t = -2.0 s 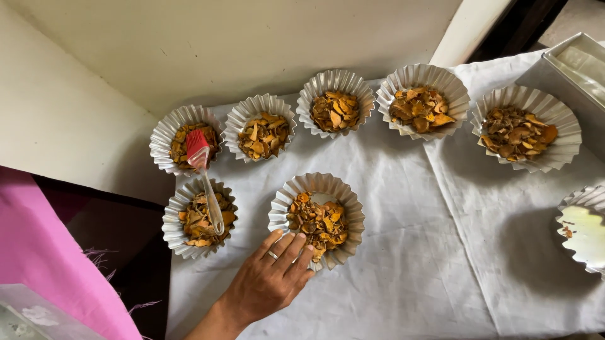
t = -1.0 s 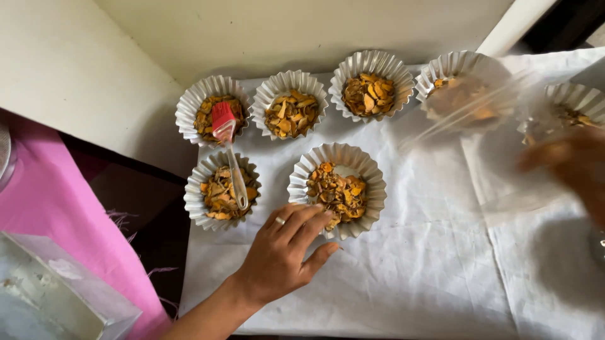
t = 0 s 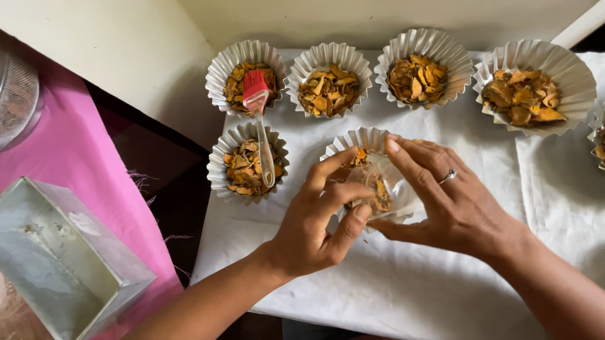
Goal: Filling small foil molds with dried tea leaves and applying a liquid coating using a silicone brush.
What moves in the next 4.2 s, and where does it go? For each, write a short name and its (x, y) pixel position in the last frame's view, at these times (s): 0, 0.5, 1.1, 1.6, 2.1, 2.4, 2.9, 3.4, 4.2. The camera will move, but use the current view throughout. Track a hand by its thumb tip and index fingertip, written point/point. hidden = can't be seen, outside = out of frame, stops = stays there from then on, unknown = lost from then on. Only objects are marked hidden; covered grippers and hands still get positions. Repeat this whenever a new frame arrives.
fluted metal mold: (364, 162) (364, 162) (383, 201) stops
clear plastic zip bag: (383, 192) (452, 169) (443, 189) (439, 189) (426, 197) (421, 196) (423, 192) (459, 168) (427, 195)
bunch of dried orange-brown slices: (372, 184) (380, 183) (389, 209) (391, 204) (382, 200) (384, 194) (404, 200) (394, 207) (390, 208)
left hand: (363, 211)/(370, 196) (375, 222)/(378, 168) (382, 236)/(386, 185) (366, 205)/(370, 197) (391, 207)/(392, 187) (391, 201)/(385, 169) (390, 191)/(415, 173) (385, 229)/(396, 185) (374, 205)/(388, 184)
right hand: (369, 221)/(393, 148) (438, 205)/(427, 128) (425, 221)/(412, 150) (424, 221)/(407, 152) (411, 229)/(399, 157) (403, 230)/(395, 152) (413, 231)/(403, 151) (454, 218)/(456, 121) (423, 231)/(412, 157)

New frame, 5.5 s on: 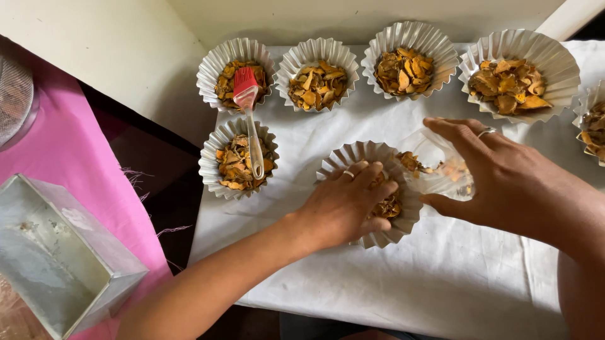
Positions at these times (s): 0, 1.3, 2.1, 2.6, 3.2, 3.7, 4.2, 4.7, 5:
fluted metal mold: (370, 194) (370, 194) (409, 167) (418, 169) stops
clear plastic zip bag: (444, 167) (416, 180) (456, 155) (456, 149) (478, 170) (480, 168) (489, 166) (462, 170) (466, 165)
bunch of dried orange-brown slices: (389, 194) (398, 180) (428, 152) (436, 143) (451, 159) (478, 164) (480, 165) (459, 170) (466, 168)
left hand: (387, 227)/(395, 186) (395, 189)/(398, 169) (371, 160)/(367, 151) (416, 263)/(418, 260) (440, 140)/(445, 114) (375, 183)/(399, 151) (382, 159)/(400, 153) (430, 166)/(428, 147) (451, 155)/(437, 147)
right hand: (430, 206)/(430, 121) (405, 216)/(402, 140) (442, 192)/(446, 109) (453, 190)/(448, 108) (450, 201)/(476, 118) (448, 194)/(500, 119) (444, 193)/(490, 116) (429, 204)/(466, 133) (431, 193)/(483, 123)

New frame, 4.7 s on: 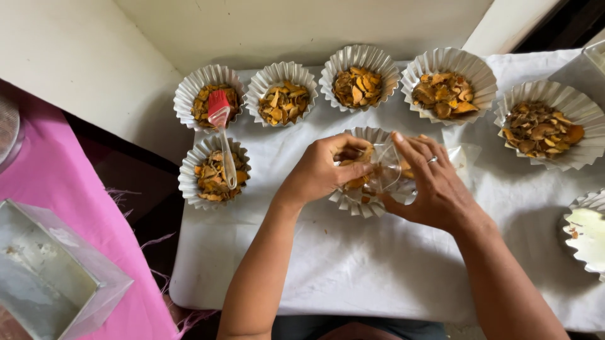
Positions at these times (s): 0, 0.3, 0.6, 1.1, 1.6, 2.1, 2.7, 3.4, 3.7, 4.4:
clear plastic zip bag: (402, 168) (404, 164) (407, 163) (417, 165) (455, 135) (437, 165) (422, 165) (425, 161) (436, 145) (444, 156)
bunch of dried orange-brown slices: (399, 168) (403, 165) (402, 165) (410, 161) (447, 141) (444, 164) (420, 167) (421, 160) (434, 148) (438, 154)
left hand: (372, 166)/(372, 150) (385, 156)/(376, 150) (381, 159)/(387, 157) (364, 149)/(373, 137) (383, 193)/(389, 160) (360, 190)/(366, 154) (365, 161)/(366, 154) (379, 154)/(386, 139) (374, 185)/(394, 162) (361, 163)/(364, 156)
right hand: (382, 199)/(397, 137) (382, 190)/(409, 128) (379, 186)/(414, 124) (389, 187)/(446, 125) (424, 161)/(519, 108) (415, 198)/(446, 112) (397, 191)/(414, 127) (403, 184)/(449, 117) (417, 174)/(496, 106) (419, 176)/(493, 118)

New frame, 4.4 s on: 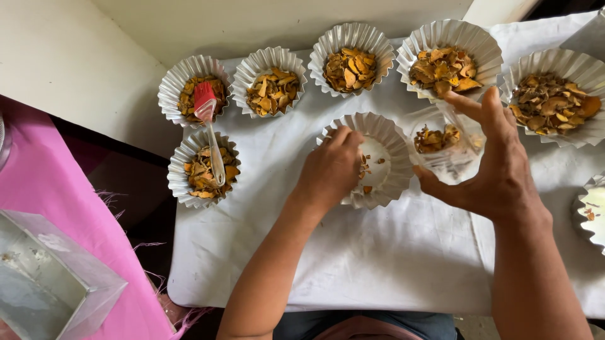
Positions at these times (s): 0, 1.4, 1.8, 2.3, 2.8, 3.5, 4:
clear plastic zip bag: (442, 142) (417, 150) (416, 150) (417, 147) (415, 150) (412, 153) (425, 143)
bunch of dried orange-brown slices: (436, 139) (409, 148) (407, 147) (408, 145) (406, 148) (403, 150) (415, 139)
left hand: (356, 152)/(359, 144) (366, 142)/(375, 119) (349, 179)/(360, 166) (371, 169)/(372, 149) (349, 176)/(364, 168) (382, 150)/(394, 135) (364, 190)/(375, 184)
right hand: (416, 164)/(495, 95) (400, 184)/(419, 110) (400, 181)/(422, 108) (402, 176)/(426, 106) (397, 176)/(421, 109) (396, 180)/(421, 114) (406, 166)/(450, 98)

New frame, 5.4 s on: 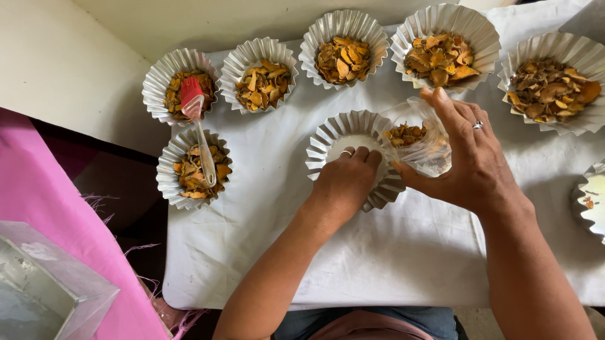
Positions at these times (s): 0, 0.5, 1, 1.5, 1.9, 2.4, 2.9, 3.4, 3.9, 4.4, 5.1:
clear plastic zip bag: (416, 138) (416, 139) (410, 140) (411, 139) (416, 139) (402, 158) (418, 157) (417, 166) (418, 170) (409, 177) (402, 178)
bunch of dried orange-brown slices: (406, 135) (404, 136) (398, 138) (398, 136) (401, 136) (390, 156) (411, 156) (413, 163) (416, 173) (405, 184) (400, 186)
left hand: (354, 182)/(370, 164) (340, 135)/(346, 132) (353, 132)/(356, 122) (342, 184)/(359, 168) (358, 153)/(356, 153) (382, 155)/(380, 151) (399, 181)/(388, 145) (392, 182)/(396, 168) (405, 186)/(414, 168) (399, 176)/(401, 164) (396, 171)/(391, 170)
right hand: (398, 162)/(438, 95) (396, 163)/(436, 97) (390, 166)/(432, 100) (391, 164)/(431, 100) (391, 167)/(429, 101) (375, 183)/(410, 125) (393, 172)/(489, 114) (459, 133)/(429, 134) (452, 152)/(431, 148) (414, 169)/(415, 160) (410, 165)/(405, 159)

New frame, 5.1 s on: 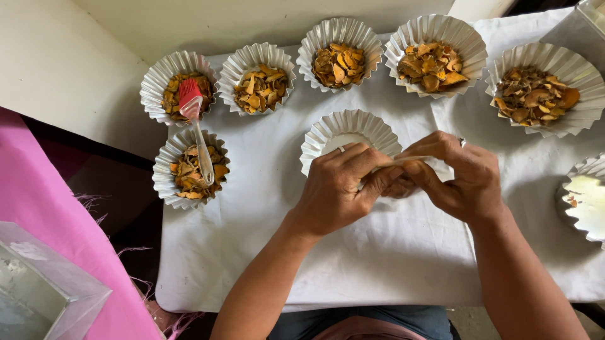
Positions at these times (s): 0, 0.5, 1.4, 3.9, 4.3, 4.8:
fluted metal mold: (351, 155) (351, 155) (459, 231) (474, 173) (351, 148) (385, 127)
clear plastic zip bag: (402, 176) (379, 162) (471, 219) (532, 186) stops
bunch of dried orange-brown slices: (399, 184) (382, 158) (452, 202) hidden hidden hidden
left hand: (396, 169)/(390, 168) (338, 142)/(341, 114) (410, 208)/(411, 191) (326, 175)/(331, 164) (205, 187)/(201, 177) (177, 184)/(170, 169)
right hand: (408, 164)/(403, 158) (394, 186)/(405, 143) (486, 218)/(479, 200) (489, 218)/(490, 217) (375, 181)/(368, 175) (409, 162)/(398, 145)

